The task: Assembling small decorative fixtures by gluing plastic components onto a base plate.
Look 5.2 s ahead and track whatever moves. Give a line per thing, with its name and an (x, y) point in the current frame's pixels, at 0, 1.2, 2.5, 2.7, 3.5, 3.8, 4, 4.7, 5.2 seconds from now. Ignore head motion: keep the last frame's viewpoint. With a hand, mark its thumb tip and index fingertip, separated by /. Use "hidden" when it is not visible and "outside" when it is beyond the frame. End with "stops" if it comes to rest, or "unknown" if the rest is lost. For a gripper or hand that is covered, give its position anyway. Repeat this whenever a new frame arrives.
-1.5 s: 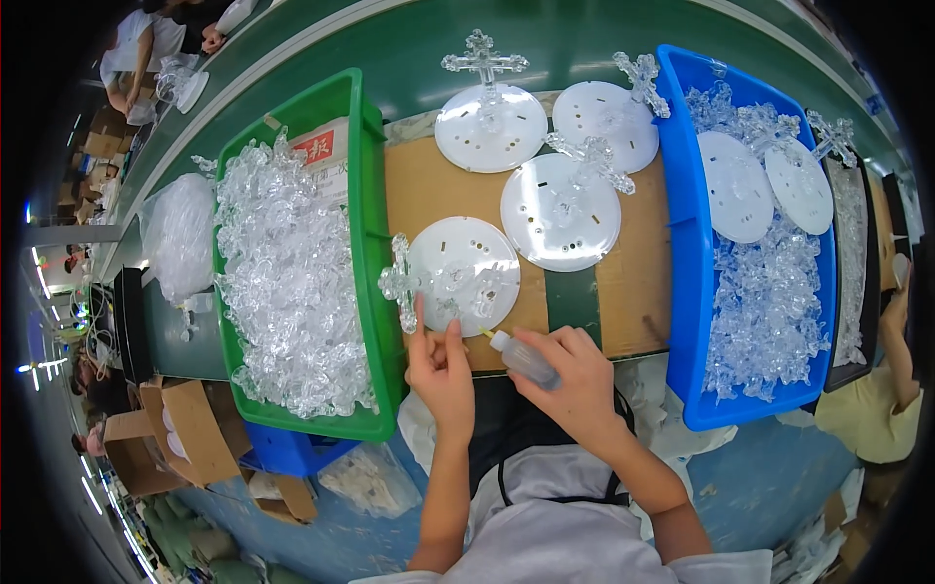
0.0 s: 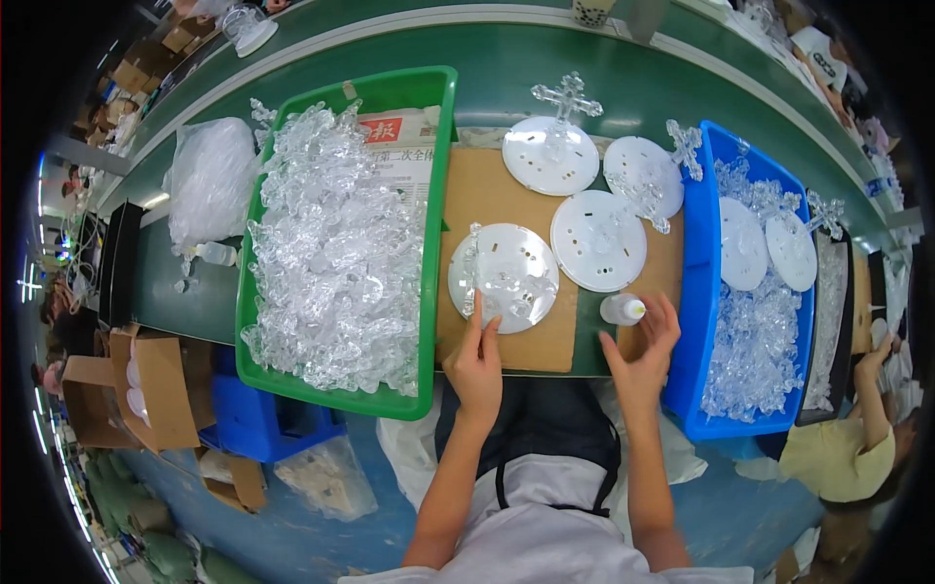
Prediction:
white base plate with clear cross: (503, 277) (559, 48) (599, 87) stops
white base plate with clear cross: (551, 153) (551, 153) (551, 153) (551, 153) (519, 283) (524, 286) (526, 284) (520, 287) (513, 285)
small clear plastic ornament: hidden hidden (544, 340) (577, 334) (492, 325) (497, 324) stops
left hand: (492, 325)/(477, 296) (475, 403)/(467, 373) (538, 356)/(505, 322) (549, 348)/(516, 308) (515, 376)/(509, 343) (517, 378)/(513, 348) (516, 378)/(512, 350) (522, 373)/(513, 340) (520, 367)/(507, 345)
right hand: (612, 335)/(659, 301) outside (528, 363)/(531, 316) (562, 344)/(562, 320) (494, 329)/(502, 306) (500, 328)/(507, 307) (496, 328)/(507, 307) (497, 328)/(511, 315) (497, 324)/(515, 313)

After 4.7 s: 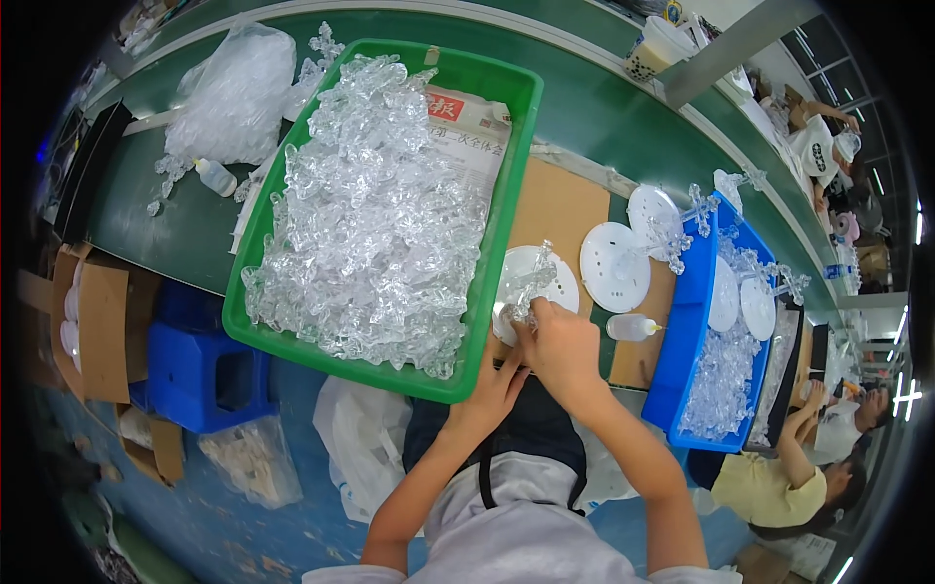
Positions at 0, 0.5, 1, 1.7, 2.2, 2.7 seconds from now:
white base plate with clear cross: (535, 291) (532, 288) (564, 303) (536, 288) (530, 281) (530, 281)
small clear plastic ornament: (519, 314) (518, 314) (582, 339) (535, 317) hidden hidden
left hand: (523, 372)/(524, 338) (526, 365)/(520, 342) (557, 354)/(540, 311) (521, 345)/(507, 314) (506, 362)/(497, 319) (519, 364)/(508, 326)
right hand: (518, 323)/(533, 314) (517, 320)/(536, 313) (563, 348)/(577, 333) (534, 333)/(547, 316) (704, 354)/(709, 343) (724, 365)/(722, 353)

